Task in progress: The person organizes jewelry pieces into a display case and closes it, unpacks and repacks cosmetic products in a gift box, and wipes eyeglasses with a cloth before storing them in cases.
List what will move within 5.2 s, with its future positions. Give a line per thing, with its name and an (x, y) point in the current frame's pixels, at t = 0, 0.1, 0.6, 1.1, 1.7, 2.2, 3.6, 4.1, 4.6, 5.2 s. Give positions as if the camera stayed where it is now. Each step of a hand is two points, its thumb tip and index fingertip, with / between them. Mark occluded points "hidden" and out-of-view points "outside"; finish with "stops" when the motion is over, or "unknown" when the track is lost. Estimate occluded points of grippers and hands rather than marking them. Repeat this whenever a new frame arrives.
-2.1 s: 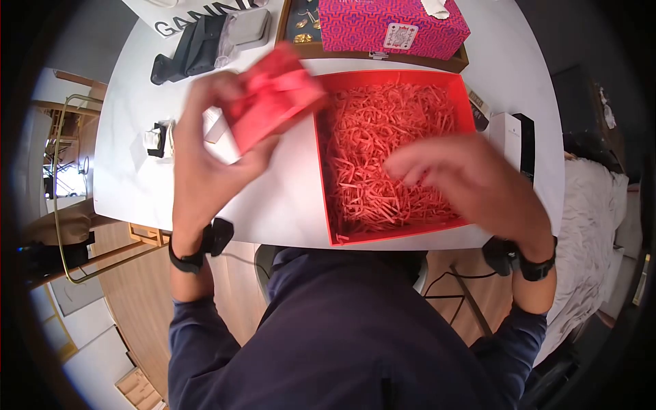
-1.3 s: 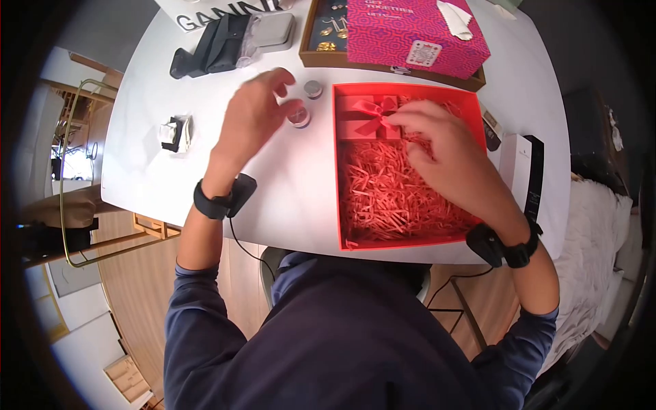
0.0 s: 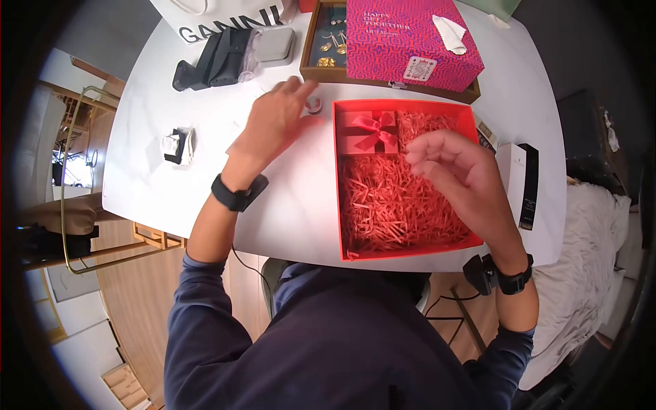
small red lid with ribbon bow: (369, 132) (369, 132) (369, 132) (369, 132) (369, 132) (369, 132) (369, 132) (369, 132) (382, 121) (392, 114)
small red ring box base: (369, 137) (369, 137) (369, 137) (369, 137) (369, 137) (369, 137) (369, 137) (375, 133) (381, 130) (393, 128)
small blue cosmetic jar: (313, 107) (328, 104) (444, 93) (448, 80) (438, 104) (466, 78) (362, 179) (371, 176) (379, 173) (379, 173)
silver jar cap: (313, 104) (326, 101) (426, 89) (434, 76) (397, 26) (424, 83) (360, 176) (369, 172) (378, 168) (378, 168)
left hand: (311, 113)/(313, 89) (315, 106)/(320, 94) (410, 112)/(427, 67) (416, 99)/(416, 53) (379, 51)/(393, 26) (399, 108)/(410, 45) (285, 150)/(297, 127) (377, 178)/(403, 166) (377, 161)/(385, 99) (378, 152)/(395, 85)
right hand: (425, 165)/(411, 151) (427, 162)/(413, 146) (444, 101)/(440, 67) (444, 92)/(439, 56) (439, 124)/(440, 80) (466, 102)/(471, 50) (365, 183)/(360, 164) (429, 146)/(419, 130) (401, 131)/(391, 126) (423, 138)/(411, 121)

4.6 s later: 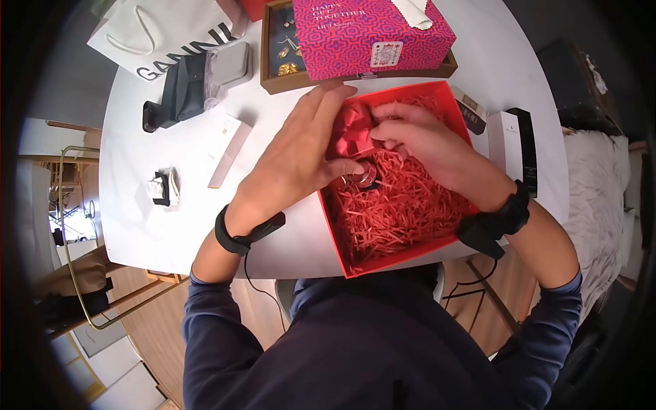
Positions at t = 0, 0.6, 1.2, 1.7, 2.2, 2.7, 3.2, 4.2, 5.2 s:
small red lid with ribbon bow: (351, 129) (356, 124) (296, 59) (244, 42) (286, 60) (340, 101) (355, 117) (349, 155) (349, 155)
small red ring box base: (353, 137) (364, 136) (373, 99) (369, 133) (377, 98) (348, 114) (356, 124) (344, 159) (344, 159)
white cosmetic carton: (226, 150) (226, 150) (226, 150) (226, 150) (226, 150) (226, 150) (226, 150) (226, 150) (314, 126)
left hand: (358, 168)/(351, 100) (356, 160)/(358, 83) (325, 125)/(309, 13) (262, 72)/(253, 1) (327, 122)/(309, 19) (365, 145)/(379, 61) (304, 126)/(292, 74) (212, 173)/(189, 149) (295, 173)/(264, 142)
right hand: (377, 130)/(367, 124) (400, 137)/(385, 117) (410, 154)/(404, 52) (426, 197)/(417, 60) (418, 152)/(417, 62) (389, 135)/(384, 56) (391, 111)/(380, 92) (369, 193)/(364, 182) (411, 138)/(407, 109)

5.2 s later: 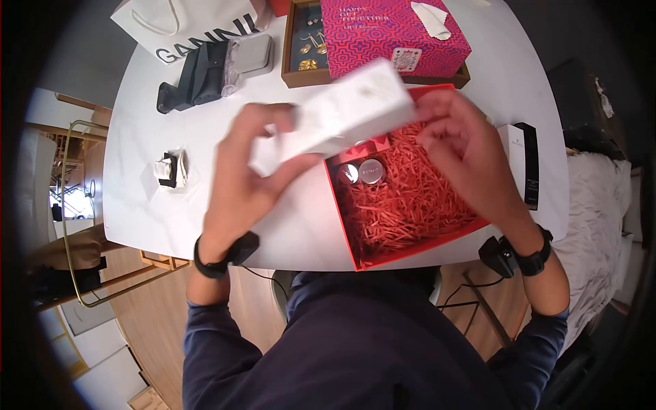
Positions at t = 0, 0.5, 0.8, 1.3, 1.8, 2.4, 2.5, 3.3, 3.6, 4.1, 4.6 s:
white cosmetic carton: (336, 116) (366, 114) (366, 114) (366, 111) (349, 92) (368, 200) (368, 200) (421, 210) (399, 131) (376, 164) (386, 172)
left hand: (314, 159)/(288, 125) (332, 146)/(325, 118) (336, 141)/(327, 116) (336, 137)/(326, 104) (343, 144)/(300, 134) (335, 184)/(316, 126) (338, 188)/(322, 127) (319, 172)/(304, 131) (296, 171)/(294, 137) (371, 227)/(343, 150) (379, 230)/(404, 228)
right hand: (426, 136)/(423, 110) (417, 125)/(413, 110) (491, 115)/(489, 95) (475, 135)/(481, 118) (462, 124)/(450, 85) (389, 212)/(387, 189) (389, 214)/(387, 192) (434, 225)/(429, 231) (440, 165)/(433, 100) (413, 198)/(391, 62) (434, 175)/(367, 93)

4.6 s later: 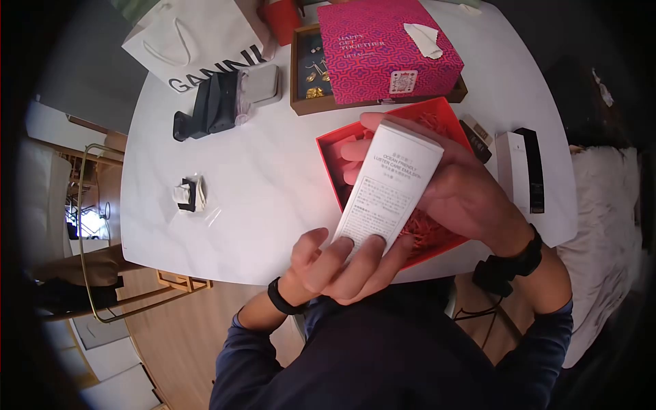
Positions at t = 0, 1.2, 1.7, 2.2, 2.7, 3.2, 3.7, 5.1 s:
white cosmetic carton: (387, 190) (355, 100) (353, 97) (353, 97) (363, 133) (387, 170) (392, 210) (375, 227)
pair of small gold and dark cartons: (477, 137) (477, 137) (477, 137) (477, 137) (477, 137) (477, 137) (477, 137) (480, 90)
left hand: (386, 243)/(408, 240) (343, 102)/(335, 3) (347, 113)/(350, 30) (348, 86)/(356, 33) (345, 106)/(354, 59) (363, 136)/(374, 91) (312, 138)/(315, 114) (298, 170)/(292, 153)
right hand: (426, 189)/(366, 121) (393, 68)/(330, 62) (396, 63)/(332, 58) (399, 71)/(340, 58) (404, 106)/(367, 92) (430, 137)/(386, 125) (403, 196)/(387, 150) (490, 110)/(484, 73)

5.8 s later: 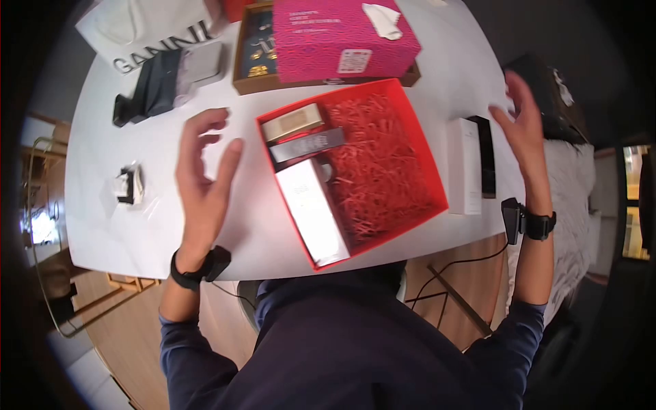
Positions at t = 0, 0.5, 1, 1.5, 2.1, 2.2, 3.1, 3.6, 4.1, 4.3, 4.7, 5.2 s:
pair of tall white and black cartons: (473, 164) (469, 161) (479, 142) (389, 136) (391, 142) (391, 142) (397, 155) hidden hidden hidden hidden hidden
pink patterned gift box lid: (344, 38) (344, 38) (344, 38) (344, 38) (344, 38) (344, 38) (364, 12) (378, 170) (372, 173) (365, 176) (361, 177) (373, 168)
left hand: (237, 144)/(225, 115) (241, 135)/(228, 111) (245, 149)/(232, 125) (352, 97)/(349, 59) (356, 111)/(347, 86) (353, 110)/(347, 83) outside/(290, 1) (298, 218)/(298, 227) (301, 209)/(281, 213) (303, 186)/(273, 191) (307, 191)/(284, 192) (379, 188)/(390, 146)
right hand: (491, 111)/(505, 79) (457, 184)/(494, 145) (472, 177)/(500, 136) (392, 194)/(424, 128) (393, 198)/(405, 147) (395, 196)/(405, 148) (450, 1)/outside (510, 180)/(480, 138) (473, 185)/(457, 145) (465, 184)/(454, 137) (445, 188)/(436, 147) (451, 208)/(472, 170)

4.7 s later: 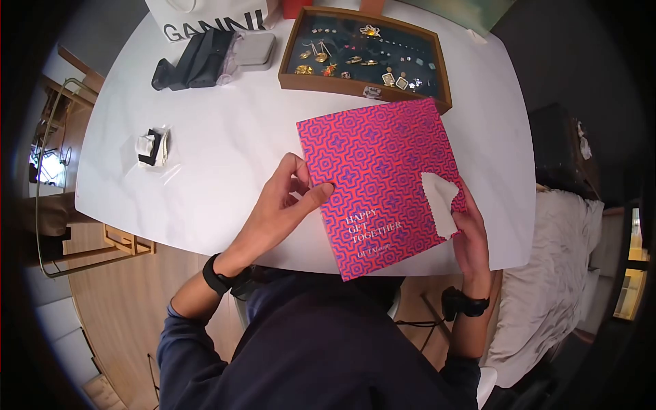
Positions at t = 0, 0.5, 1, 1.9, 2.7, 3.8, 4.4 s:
pink patterned gift box lid: (381, 187) (396, 179) (394, 179) (496, 148) (482, 79) stops
white cleaning cloth: (440, 202) (440, 202) (389, 57) (344, 36) (297, 69) (362, 127) hidden
eyeglasses in clear plastic sleeve: (231, 59) (231, 59) (231, 59) (231, 59) (231, 59) (225, 57) (342, 113)
left hand: (331, 188)/(308, 185) (397, 198)/(415, 162) (385, 75)/(394, 53) (422, 111)/(429, 100) (282, 70)/(276, 69) (222, 76)/(212, 65) (294, 107)/(312, 101)
right hand: (455, 214)/(454, 175) (457, 231)/(482, 199) (451, 225)/(459, 195) (536, 191)/(530, 182) (530, 121)/(525, 119) (377, 134)/(375, 117) (379, 123)/(388, 91)

